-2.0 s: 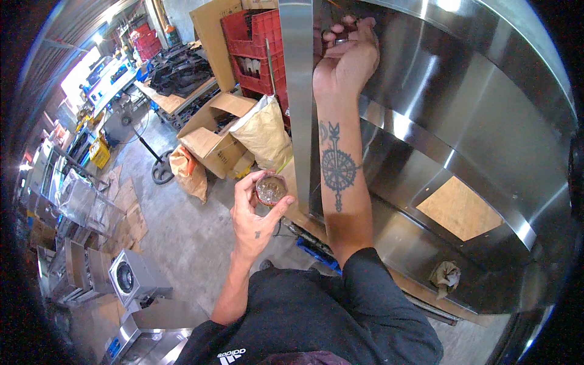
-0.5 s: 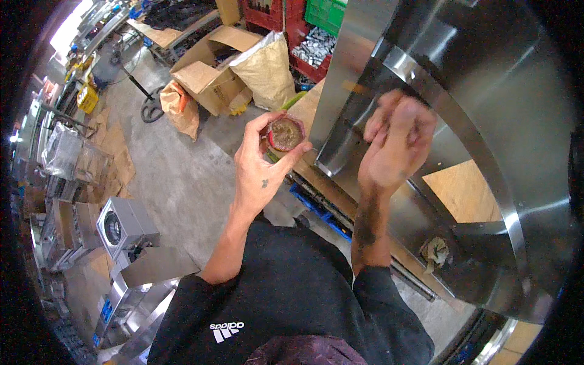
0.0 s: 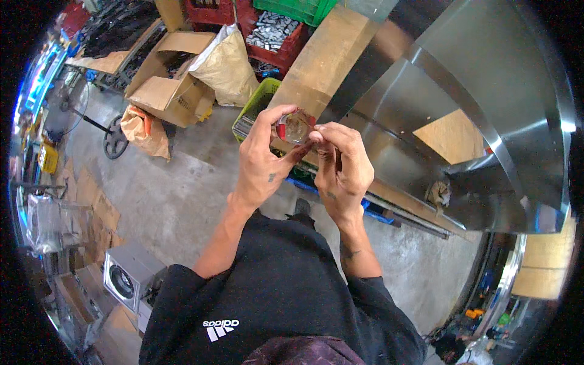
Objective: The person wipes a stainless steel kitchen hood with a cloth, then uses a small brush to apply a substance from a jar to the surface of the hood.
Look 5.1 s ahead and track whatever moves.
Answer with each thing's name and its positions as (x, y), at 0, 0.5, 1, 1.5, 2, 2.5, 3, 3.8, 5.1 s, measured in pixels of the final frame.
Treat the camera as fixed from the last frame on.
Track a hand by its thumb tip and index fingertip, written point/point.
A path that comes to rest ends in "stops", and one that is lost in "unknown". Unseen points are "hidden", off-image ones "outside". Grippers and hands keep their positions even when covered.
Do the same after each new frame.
small clear jar with red label: (293, 128) (281, 146) (234, 169) (243, 205) (252, 204) (255, 198) (258, 195) (262, 191) (293, 177)
thin orange brush: (310, 127) (355, 154) hidden hidden hidden hidden hidden hidden (311, 172)
left hand: (310, 143)/(291, 107) (296, 164)/(280, 127) (254, 182)/(228, 152) (259, 208)/(230, 191) (269, 206)/(236, 191) (273, 200)/(239, 185) unknown
right hand: (318, 138)/(323, 131) (380, 169)/(380, 171) (354, 139)/(355, 140) (330, 130)/(331, 131) (325, 128)/(327, 130) (323, 130)/(325, 131) (322, 130)/(325, 133) (321, 132)/(322, 133) (315, 179)/(319, 172)

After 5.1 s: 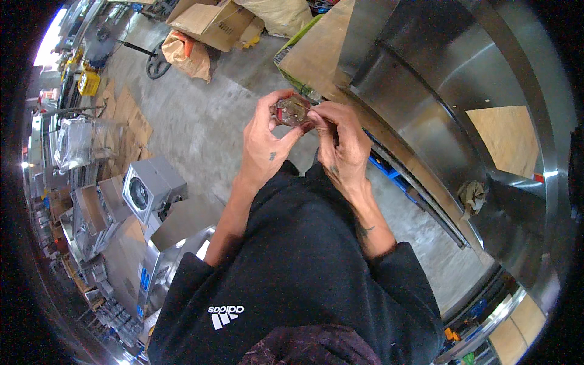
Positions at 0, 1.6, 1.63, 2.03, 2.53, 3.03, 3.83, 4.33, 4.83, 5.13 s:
small clear jar with red label: (290, 111) (321, 52) (321, 51) (330, 51) (331, 48) (332, 45) (333, 47) (336, 48) (336, 52) (336, 53)
thin orange brush: (307, 109) (374, 104) (372, 104) (373, 99) (373, 92) (374, 90) (373, 93) (372, 97) (327, 67) (330, 63)
left hand: (307, 124)/(287, 92) (328, 62)/(317, 42) (328, 62)/(317, 42) (334, 60)/(323, 43) (335, 59)/(323, 40) (337, 57)/(324, 35) (337, 57)/(323, 36) (338, 56)/(332, 38) (337, 61)/(335, 45) (337, 61)/(335, 46)
right hand: (312, 119)/(316, 111) (376, 118)/(381, 118) (375, 118)/(381, 118) (379, 111)/(385, 111) (380, 103)/(385, 103) (381, 100)/(387, 100) (380, 103)/(385, 102) (376, 110)/(385, 110) (331, 73)/(335, 70) (332, 67)/(336, 66)

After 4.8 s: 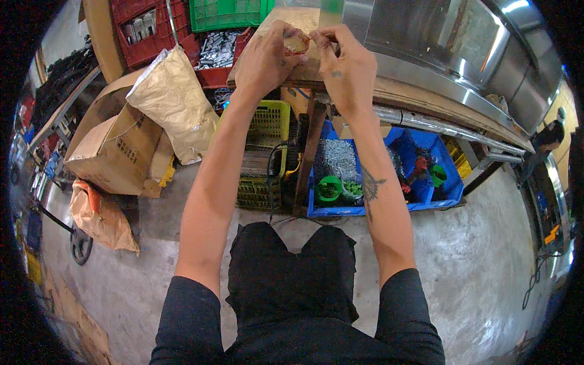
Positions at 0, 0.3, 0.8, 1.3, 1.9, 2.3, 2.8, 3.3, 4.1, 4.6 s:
thin orange brush: (308, 36) (306, 38) (385, 56) (377, 58) (373, 57) (373, 57) (382, 55) (300, 35) (369, 64) (366, 61)
right hand: (320, 38)/(322, 32) (312, 41)/(316, 38) (397, 55)/(401, 60) (382, 58)/(391, 60) (379, 57)/(389, 61) (378, 56)/(387, 61) (389, 53)/(396, 58) (307, 37)/(315, 36) (373, 62)/(384, 65) (370, 61)/(378, 63)

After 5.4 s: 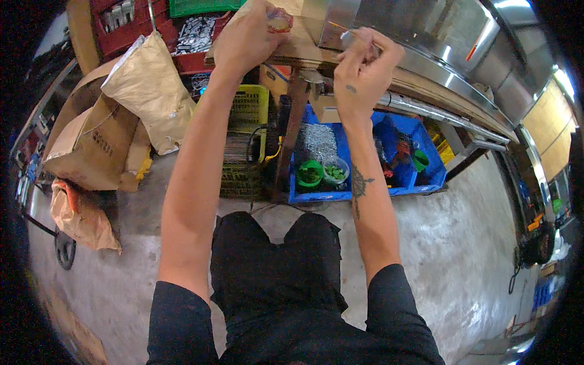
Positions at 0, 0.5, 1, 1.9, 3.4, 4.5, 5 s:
thin orange brush: (343, 27) (293, 11) (357, 42) (349, 42) (344, 44) (298, 20) (347, 42)
right hand: (356, 31)/(365, 33) (300, 9)/(310, 10) (364, 40)/(371, 43) (354, 38)/(365, 43) (354, 40)/(361, 44) (307, 17)/(314, 19) (357, 36)/(366, 41)

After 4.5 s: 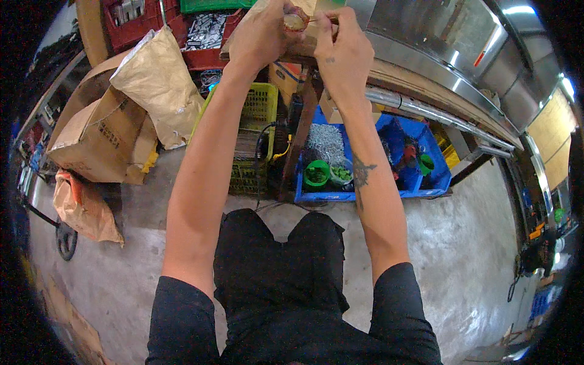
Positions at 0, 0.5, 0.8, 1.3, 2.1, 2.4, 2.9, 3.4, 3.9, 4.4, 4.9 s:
small clear jar with red label: (295, 21) (296, 21) (293, 21) (293, 22) (269, 32) (243, 46) hidden hidden hidden (568, 157) (557, 130)
thin orange brush: (313, 20) (360, 44) (352, 46) (350, 46) (358, 57) (425, 135) hidden hidden hidden hidden hidden
left hand: (297, 32)/(286, 7) (296, 29)/(283, 7) (285, 29)/(278, 8) (293, 32)/(279, 8) (286, 39)/(264, 19) (264, 45)/(238, 34) unknown
right hand: (323, 17)/(329, 20) (370, 38)/(379, 44) (363, 39)/(372, 44) (357, 38)/(367, 44) (375, 68)/(383, 74) (444, 150)/(447, 160) unknown

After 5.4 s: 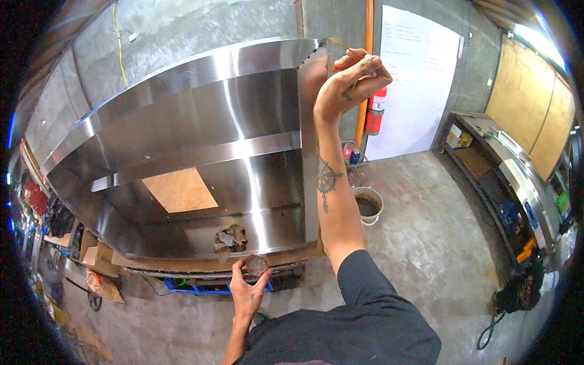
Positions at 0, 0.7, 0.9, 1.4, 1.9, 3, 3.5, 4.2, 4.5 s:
small clear jar with red label: (255, 267) (259, 269) (259, 270) (260, 272) (260, 271) (265, 273) (264, 270) (263, 264) (261, 236)
thin orange brush: (345, 46) (343, 44) (345, 45) (339, 48) (337, 50) (336, 54) (335, 49) (335, 89) (309, 173)
left hand: (269, 272)/(248, 258) (272, 274)/(253, 260) (273, 275)/(254, 261) (272, 276)/(253, 264) (274, 276)/(254, 263) (278, 278)/(259, 264) (277, 274)/(258, 261) (277, 268)/(258, 254) (274, 242)/(256, 224)
right hand: (377, 58)/(366, 60) (371, 53)/(363, 55) (372, 55)/(364, 57) (368, 56)/(363, 57) (364, 54)/(359, 58) (365, 58)/(357, 61) (365, 54)/(357, 57) (376, 101)/(366, 101) (324, 171)/(324, 171)

